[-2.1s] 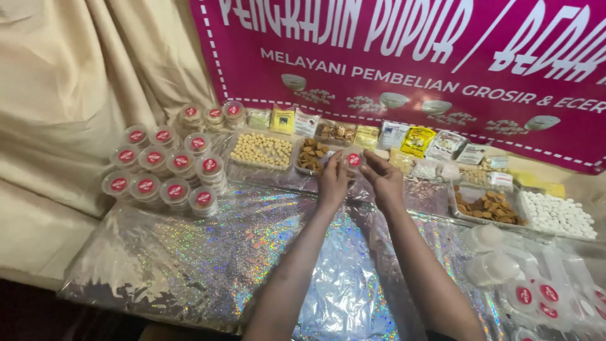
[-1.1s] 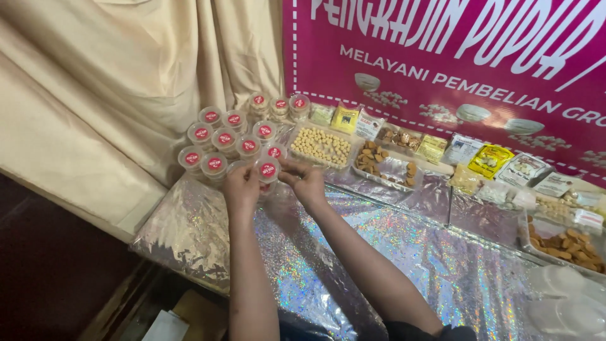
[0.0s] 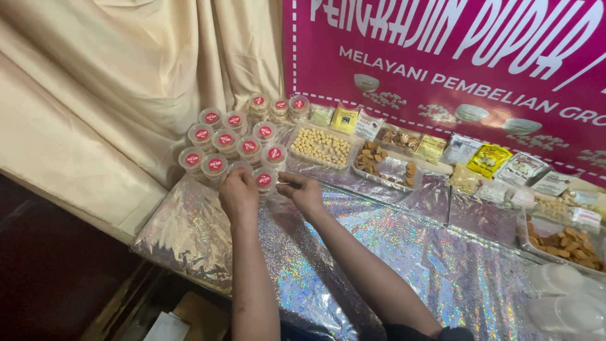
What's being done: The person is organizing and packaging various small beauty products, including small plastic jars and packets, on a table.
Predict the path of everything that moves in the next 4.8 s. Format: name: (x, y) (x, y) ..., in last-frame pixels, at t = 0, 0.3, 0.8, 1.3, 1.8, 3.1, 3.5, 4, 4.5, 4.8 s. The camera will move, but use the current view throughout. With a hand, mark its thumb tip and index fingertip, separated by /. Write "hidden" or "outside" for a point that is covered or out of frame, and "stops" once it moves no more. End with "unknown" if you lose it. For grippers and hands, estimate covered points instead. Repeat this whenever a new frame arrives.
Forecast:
small clear plastic jar: (562, 279) (562, 279) (562, 279) (562, 279) (562, 279) (564, 275) (580, 245) (490, 211) (439, 196) (436, 196)
left hand: (245, 175)/(245, 175) (261, 163)/(260, 163) (336, 162)/(335, 159) (430, 193)/(431, 189) (459, 214)/(460, 208) (453, 213)/(456, 209) (452, 214)/(455, 210) (444, 215)/(447, 211) (420, 218)/(423, 211) (411, 212)/(413, 211)
right hand: (274, 187)/(278, 174) (289, 182)/(292, 171) (354, 176)/(358, 166) (437, 198)/(443, 191) (478, 222)/(484, 208) (561, 281)/(571, 259) (571, 242)/(588, 219) (474, 216)/(493, 205) (425, 200)/(451, 190) (422, 201)/(450, 189)

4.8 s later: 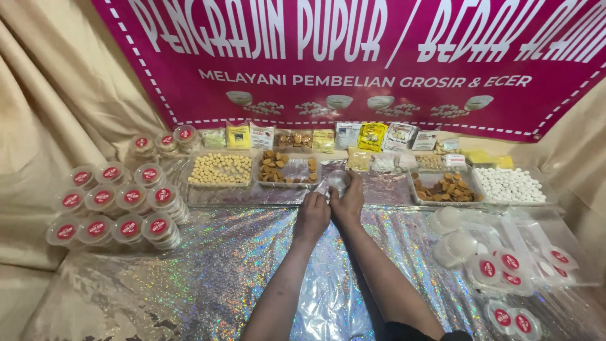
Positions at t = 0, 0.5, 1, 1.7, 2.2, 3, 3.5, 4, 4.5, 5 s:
left hand: (323, 202)/(325, 200) (307, 171)/(308, 164) (313, 173)/(311, 164) (311, 167)/(310, 162) (335, 177)/(336, 170) (332, 181)/(335, 176) (309, 163)/(307, 154) (276, 167)/(277, 165) (281, 165)/(278, 161) (288, 165)/(283, 160)

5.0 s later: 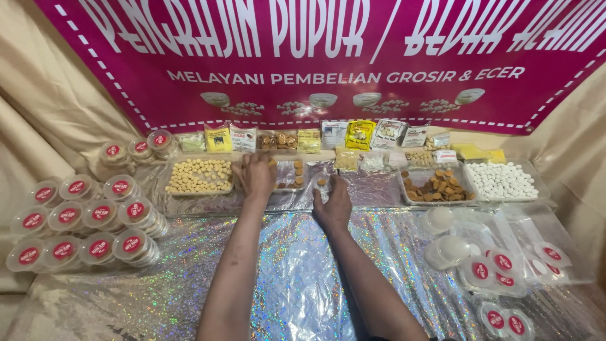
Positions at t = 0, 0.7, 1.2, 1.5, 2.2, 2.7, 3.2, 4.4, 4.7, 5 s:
small brown powder tablet: (272, 163) (324, 180) hidden hidden hidden hidden hidden hidden hidden hidden
left hand: (273, 167)/(269, 163) (324, 184)/(324, 177) (327, 186)/(324, 182) (326, 186)/(324, 182) (288, 163)/(288, 157) (265, 167)/(267, 159) (261, 166)/(260, 160) (312, 167)/(310, 165) (322, 174)/(321, 173) (328, 179)/(327, 178)

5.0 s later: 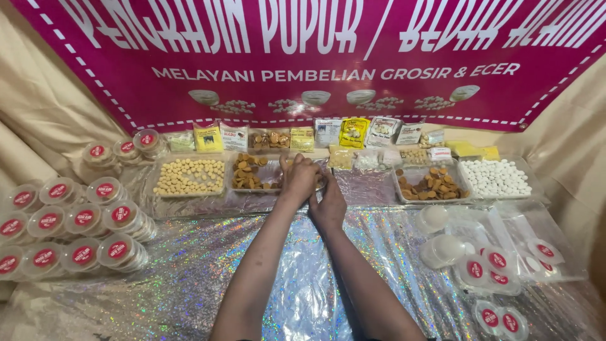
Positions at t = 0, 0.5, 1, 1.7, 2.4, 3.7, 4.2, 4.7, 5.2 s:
small clear plastic jar: (320, 183) (320, 182) (321, 183) (353, 186) (363, 184) (365, 186) (366, 184) (364, 185) (344, 184)
clear lid with red label: (497, 260) (497, 260) (497, 260) (497, 260) (497, 260) (497, 260) (496, 258) (439, 227) (386, 197)
left hand: (321, 178)/(319, 177) (313, 178)/(318, 177) (318, 192)/(316, 167) (356, 198)/(348, 174) (369, 195)/(359, 172) (370, 198)/(361, 175) (371, 198)/(362, 174) (369, 197)/(360, 173) (349, 193)/(341, 172)
right hand: (309, 190)/(325, 172) (312, 191)/(326, 172) (314, 195)/(328, 171) (343, 194)/(366, 178) (374, 204)/(380, 184) (475, 222)/(474, 214) (467, 245)/(462, 236) (479, 218)/(479, 213) (385, 190)/(393, 188)

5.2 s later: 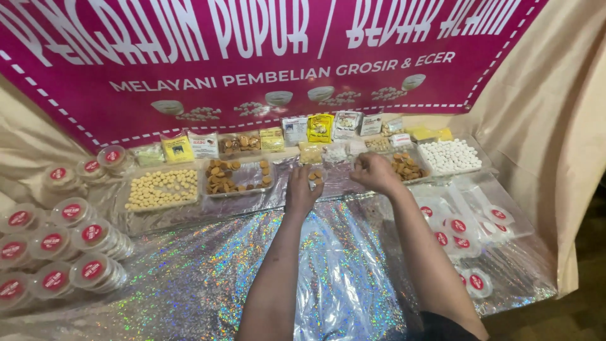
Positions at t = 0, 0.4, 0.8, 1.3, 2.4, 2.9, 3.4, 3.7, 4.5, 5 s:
small clear plastic jar: (315, 178) (300, 179) (300, 176) (299, 176) (299, 176) (301, 178) (239, 170) (163, 183) outside outside
clear lid with red label: (353, 185) (316, 169) (301, 172) (299, 173) (299, 173) (301, 176) (239, 168) (164, 180) outside outside
left hand: (321, 187)/(310, 168) (307, 189)/(297, 168) (301, 189)/(290, 164) (301, 188)/(292, 166) (305, 186)/(291, 166) (312, 186)/(295, 166) (255, 177)/(232, 156) (191, 185)/(158, 164) (52, 259)/outside (1, 281)/outside
right hand: (353, 179)/(360, 176) (306, 177)/(322, 155) (291, 179)/(308, 156) (291, 180)/(311, 154) (302, 178)/(303, 164) (313, 162)/(314, 162) (265, 153)/(262, 148) (199, 163)/(195, 155) (66, 255)/(54, 232) (24, 293)/(2, 266)

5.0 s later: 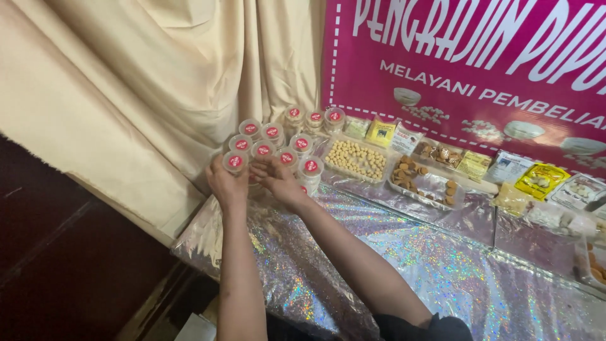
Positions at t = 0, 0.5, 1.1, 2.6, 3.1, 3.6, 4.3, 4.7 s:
small clear plastic jar: (235, 164) (230, 161) (231, 160) (273, 175) (273, 175) (273, 175) hidden hidden
clear lid with red label: (235, 162) (230, 160) (231, 158) (272, 173) (272, 173) (272, 173) hidden hidden
left hand: (244, 164)/(221, 153) (240, 164)/(214, 154) (241, 163)/(203, 152) (456, 203)/(446, 172) (509, 245)/(506, 214) (529, 256)/(527, 229) (540, 257)/(538, 234) outside
right hand: (258, 180)/(255, 156) (268, 178)/(265, 152) (271, 178)/(266, 149) (481, 202)/(485, 183) (556, 256)/(559, 237) (554, 261)/(561, 250) (532, 253)/(550, 246) (545, 260)/(546, 252)

